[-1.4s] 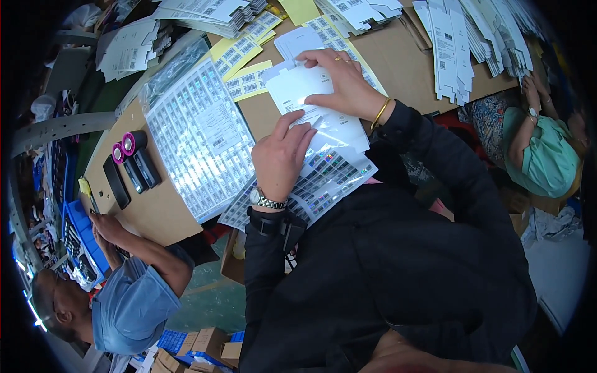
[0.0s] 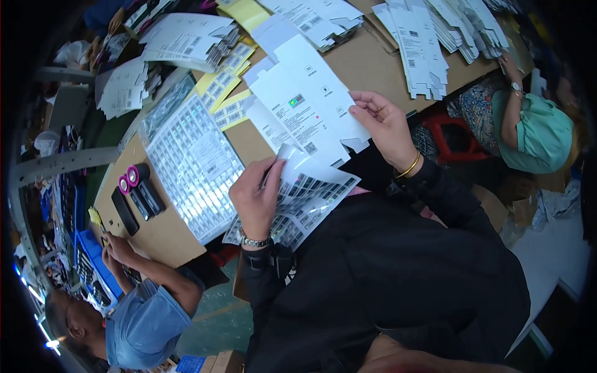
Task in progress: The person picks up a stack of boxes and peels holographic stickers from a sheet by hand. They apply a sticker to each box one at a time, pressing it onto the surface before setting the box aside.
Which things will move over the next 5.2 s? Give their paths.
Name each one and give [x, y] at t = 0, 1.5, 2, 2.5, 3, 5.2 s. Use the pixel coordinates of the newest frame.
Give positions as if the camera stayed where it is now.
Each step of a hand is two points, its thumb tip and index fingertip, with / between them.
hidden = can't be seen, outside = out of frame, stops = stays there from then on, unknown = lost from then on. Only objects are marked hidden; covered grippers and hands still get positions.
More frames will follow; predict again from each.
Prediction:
holographic sticker sheet: [308, 191] [304, 205] [299, 199] [298, 199] [297, 198] [310, 190]
flat white box: [303, 98] [419, 48] stops
small holographic sticker: hidden hidden hidden hidden [306, 169] [284, 125]
left hand: [280, 166]/[274, 160] [297, 156]/[294, 153] [295, 154]/[293, 150] [287, 152]/[290, 144] [288, 152]/[288, 145] [296, 154]/[291, 148]
right hand: [351, 111]/[346, 96] [326, 169]/[314, 161] [323, 168]/[316, 167] [318, 166]/[308, 159] [318, 168]/[314, 164] [288, 121]/[291, 118]

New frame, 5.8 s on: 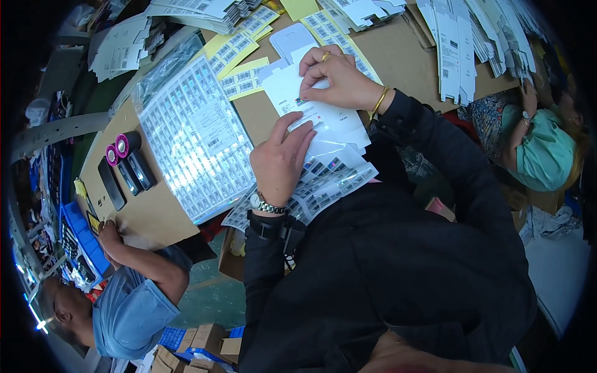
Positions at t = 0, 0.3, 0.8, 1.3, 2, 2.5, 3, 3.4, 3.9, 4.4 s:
holographic sticker sheet: [322, 175] [322, 175] [322, 175] [323, 175] [320, 182] [320, 194] [321, 188] [325, 182] [307, 167] [292, 179]
flat white box: [310, 101] [310, 101] [310, 101] [310, 101] [318, 100] [323, 94] [416, 52] [457, 58] stops
small holographic sticker: [301, 101] [302, 101] [302, 100] [301, 101] [299, 102] [304, 100] [402, 43] hidden hidden hidden
right hand: [305, 97]/[309, 95] [306, 97]/[309, 94] [308, 99]/[310, 93] [299, 92]/[296, 74] [348, 112]/[346, 95] [372, 113]/[364, 93] [449, 73]/[446, 60] [373, 123]/[369, 95] [351, 151]/[346, 98] [347, 160]/[331, 110]

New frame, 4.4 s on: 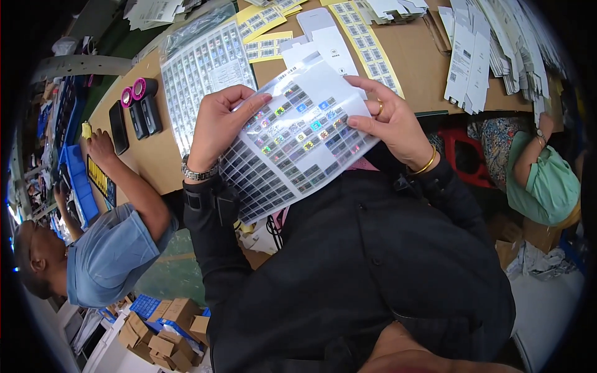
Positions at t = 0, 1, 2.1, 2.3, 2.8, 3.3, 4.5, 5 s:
holographic sticker sheet: [294, 140] [306, 143] [303, 154] [313, 163] [312, 160] [314, 161] [333, 158] [333, 156]
small holographic sticker: hidden hidden hidden hidden [310, 103] [312, 105] [317, 73] [316, 77]
left hand: [263, 97]/[263, 103] [314, 120]/[303, 88] [294, 109]/[296, 104] [306, 111]/[305, 96] [301, 102]/[307, 79] [304, 102]/[306, 75] [318, 112]/[318, 102] [317, 112]/[318, 100]
right hand: [349, 128]/[342, 84] [347, 127]/[347, 83] [353, 114]/[349, 98] [338, 108]/[332, 96] [328, 111]/[320, 97] [327, 111]/[323, 99] [324, 68]/[327, 66] [322, 76]/[324, 73]

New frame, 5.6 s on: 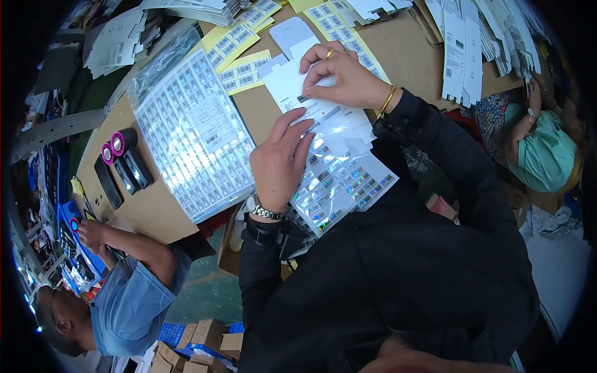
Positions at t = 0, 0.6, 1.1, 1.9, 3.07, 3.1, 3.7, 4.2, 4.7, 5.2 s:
holographic sticker sheet: [337, 182] [337, 182] [337, 182] [335, 181] [331, 185] [332, 185] [324, 185] [335, 190] [325, 192] [325, 184]
flat white box: [313, 97] [313, 97] [313, 97] [313, 97] [313, 92] [313, 92] [390, 50] [389, 57] [419, 48] [460, 52]
small holographic sticker: [303, 98] [303, 99] [302, 98] [302, 97] [300, 94] [301, 94] [380, 42] [384, 50] [416, 42] [453, 37]
right hand: [308, 95]/[312, 91] [308, 95]/[313, 92] [308, 94]/[311, 93] [308, 94]/[312, 94] [353, 105]/[353, 87] [353, 106]/[353, 88] [432, 76]/[432, 60] [430, 75]/[418, 64] [449, 69]/[438, 59] [411, 88]/[405, 76]

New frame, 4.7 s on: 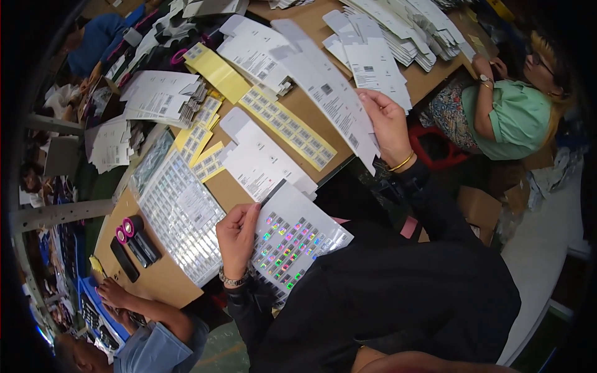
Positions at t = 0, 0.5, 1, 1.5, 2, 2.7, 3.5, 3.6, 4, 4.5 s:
holographic sticker sheet: [291, 242] [288, 235] [282, 244] [286, 245] [297, 239] [295, 231] stops
flat white box: [331, 93] [369, 76] stops
small holographic sticker: [326, 90] [357, 66] stops
small holographic sticker: hidden hidden [266, 215] [267, 214] [256, 171] stops
left hand: [256, 208]/[258, 209] [248, 198]/[251, 201] [257, 208]/[248, 187] [259, 204]/[253, 185] [267, 206]/[265, 198] [265, 198]/[258, 189] stops
right hand: [360, 98]/[350, 94] [322, 135]/[316, 127] [278, 211]/[269, 204] [279, 209]/[275, 206] [263, 162]/[263, 157] [260, 165]/[263, 164] stops

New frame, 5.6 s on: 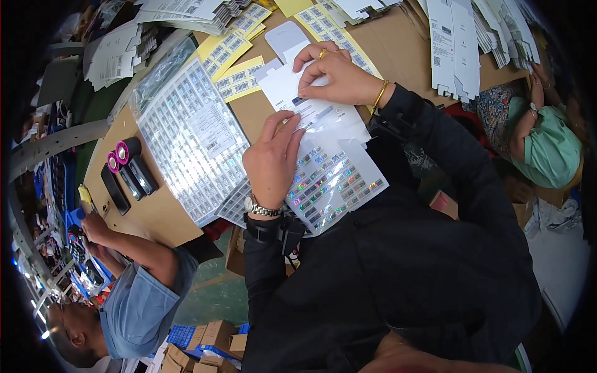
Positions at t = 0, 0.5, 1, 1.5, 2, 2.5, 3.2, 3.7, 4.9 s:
holographic sticker sheet: [331, 180] [331, 179] [331, 179] [331, 179] [330, 179] [322, 189] [320, 192] [309, 192] [311, 204]
flat white box: [308, 99] [308, 99] [308, 99] [308, 99] [308, 99] [307, 95] [311, 96] [358, 70] [457, 64]
small holographic sticker: [298, 101] [298, 100] [297, 99] [299, 98] [299, 98] [298, 99] [301, 104] [348, 68] [446, 51]
right hand: [305, 95]/[304, 94] [304, 96]/[308, 94] [304, 95]/[307, 94] [304, 96]/[308, 94] [297, 87]/[297, 71] [347, 109]/[353, 98] [342, 116]/[349, 108] [398, 81]/[392, 71] [325, 172]/[318, 163]

